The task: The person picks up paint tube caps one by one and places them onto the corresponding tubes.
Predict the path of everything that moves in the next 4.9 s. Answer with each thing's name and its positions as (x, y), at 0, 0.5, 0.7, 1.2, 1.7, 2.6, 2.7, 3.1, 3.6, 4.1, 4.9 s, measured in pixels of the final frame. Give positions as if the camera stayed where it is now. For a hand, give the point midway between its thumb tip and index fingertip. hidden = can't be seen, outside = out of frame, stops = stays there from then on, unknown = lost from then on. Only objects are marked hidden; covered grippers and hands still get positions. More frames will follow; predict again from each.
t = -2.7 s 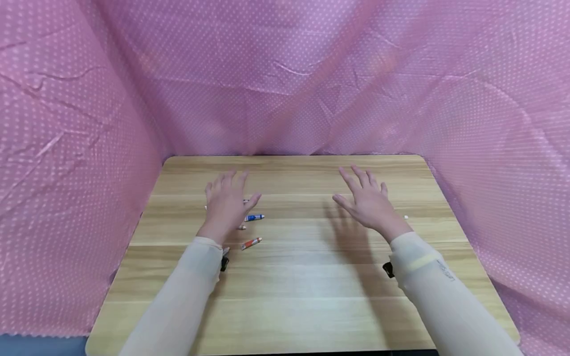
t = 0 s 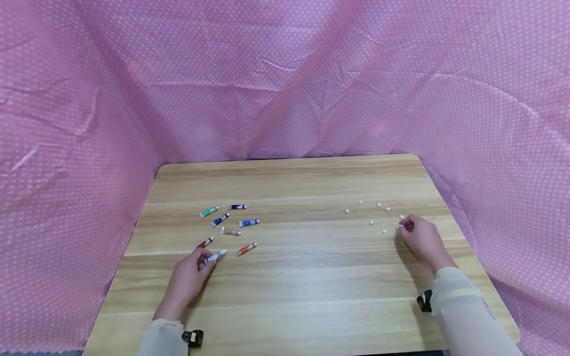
white paint tube: (215, 257) (216, 250) (217, 247) (220, 242) (226, 238) (239, 236) (241, 236) (249, 233) (259, 230) (270, 230) (285, 232)
small white cap: (400, 226) (397, 218) (394, 215) (386, 212) (372, 211) (352, 212) (350, 212) (341, 212) (332, 215) (322, 220) (306, 229)
left hand: (210, 258) (213, 251) (214, 248) (217, 244) (224, 239) (236, 237) (238, 236) (245, 234) (256, 231) (266, 232) (282, 234)
right hand: (396, 226) (391, 217) (387, 214) (380, 210) (368, 211) (348, 211) (345, 211) (337, 211) (327, 214) (317, 220) (301, 230)

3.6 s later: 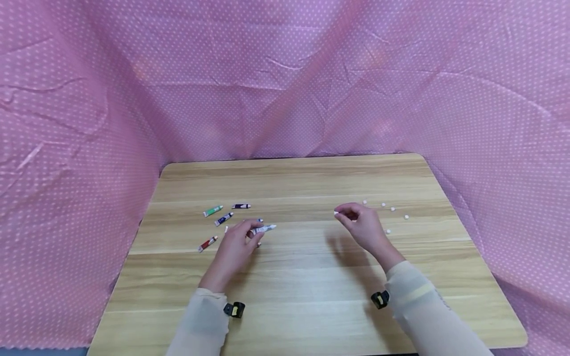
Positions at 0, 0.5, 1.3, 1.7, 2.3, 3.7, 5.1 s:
white paint tube: (264, 228) (274, 229) (289, 231) (292, 232) (293, 232) (298, 231) (298, 232)
small white cap: (336, 214) (326, 218) (310, 228) stops
left hand: (260, 229) (271, 231) (286, 232) (289, 233) stops
right hand: (331, 213) (321, 218) (305, 228) stops

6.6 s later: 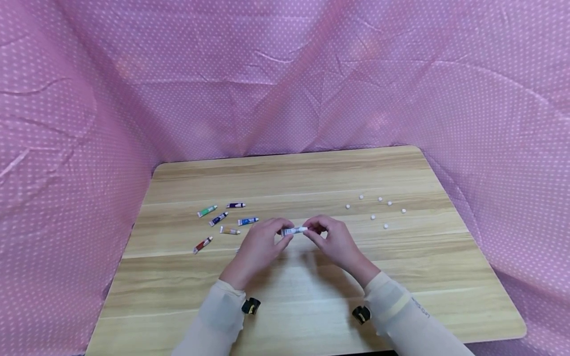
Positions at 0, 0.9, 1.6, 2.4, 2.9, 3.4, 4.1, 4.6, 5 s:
white paint tube: (293, 230) (296, 215) (292, 207) stops
small white cap: (305, 229) (305, 214) (299, 206) stops
left hand: (290, 232) (291, 216) (286, 208) (286, 209) (285, 208) (283, 205) (248, 210) (217, 219) (200, 229)
right hand: (300, 230) (314, 228) (359, 217) (385, 219) (384, 225) (385, 227) stops

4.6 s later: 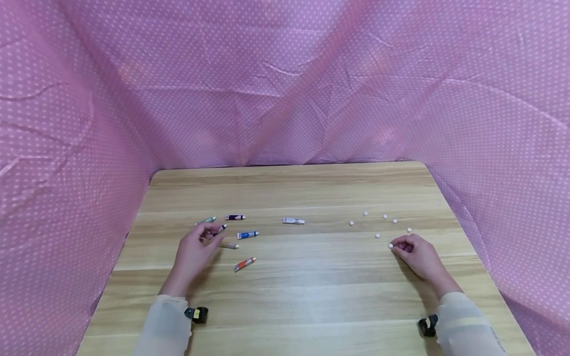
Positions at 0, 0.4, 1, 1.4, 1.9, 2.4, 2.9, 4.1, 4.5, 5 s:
red paint tube: (199, 258) (199, 258) (199, 258) (198, 258) (194, 256) (198, 247) (223, 238) (275, 241) (285, 244) (286, 246)
small white cap: (391, 245) (391, 245) (391, 245) (392, 245) (399, 239) (395, 234) (379, 230) (351, 233) (347, 237) (340, 238)
left hand: (217, 232) (199, 242) (198, 257) (195, 261) (189, 257) (195, 248) (220, 239) (271, 243) (280, 246) (282, 247)
right hand: (387, 247) (387, 247) (386, 247) (388, 246) (393, 240) (390, 234) (373, 229) (347, 235) (341, 239) (334, 239)

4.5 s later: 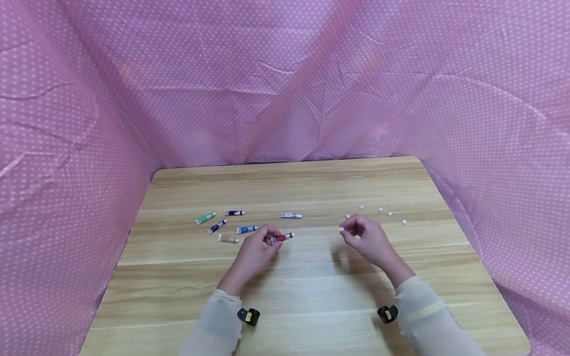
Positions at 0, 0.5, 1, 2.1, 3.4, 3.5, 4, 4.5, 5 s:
red paint tube: (282, 237) (284, 239) (287, 238) (296, 243) stops
small white cap: (342, 229) (335, 231) (330, 232) (310, 241) stops
left hand: (278, 239) (279, 240) (282, 239) (292, 244) stops
right hand: (337, 231) (330, 232) (324, 233) (306, 241) stops

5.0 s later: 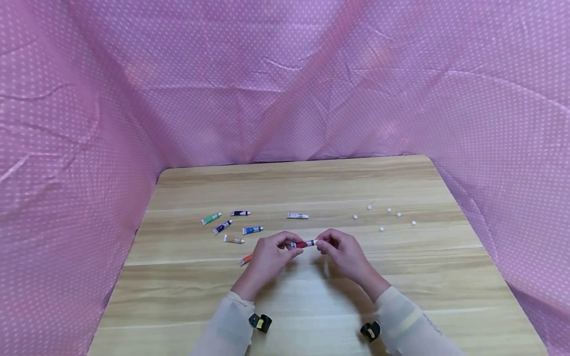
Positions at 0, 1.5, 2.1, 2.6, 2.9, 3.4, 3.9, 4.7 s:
red paint tube: (302, 244) (295, 225) stops
orange paint tube: (247, 260) (247, 260) (247, 260) (247, 260) (247, 260) (247, 260) (247, 260) (239, 249)
small white cap: (315, 242) (305, 226) stops
left hand: (299, 247) (290, 228) (289, 226) (290, 220) (280, 222) (247, 234) (241, 251) (241, 252)
right hand: (312, 243) (345, 233) (382, 231) (381, 231) (378, 230) (375, 229) (377, 225) (379, 219)

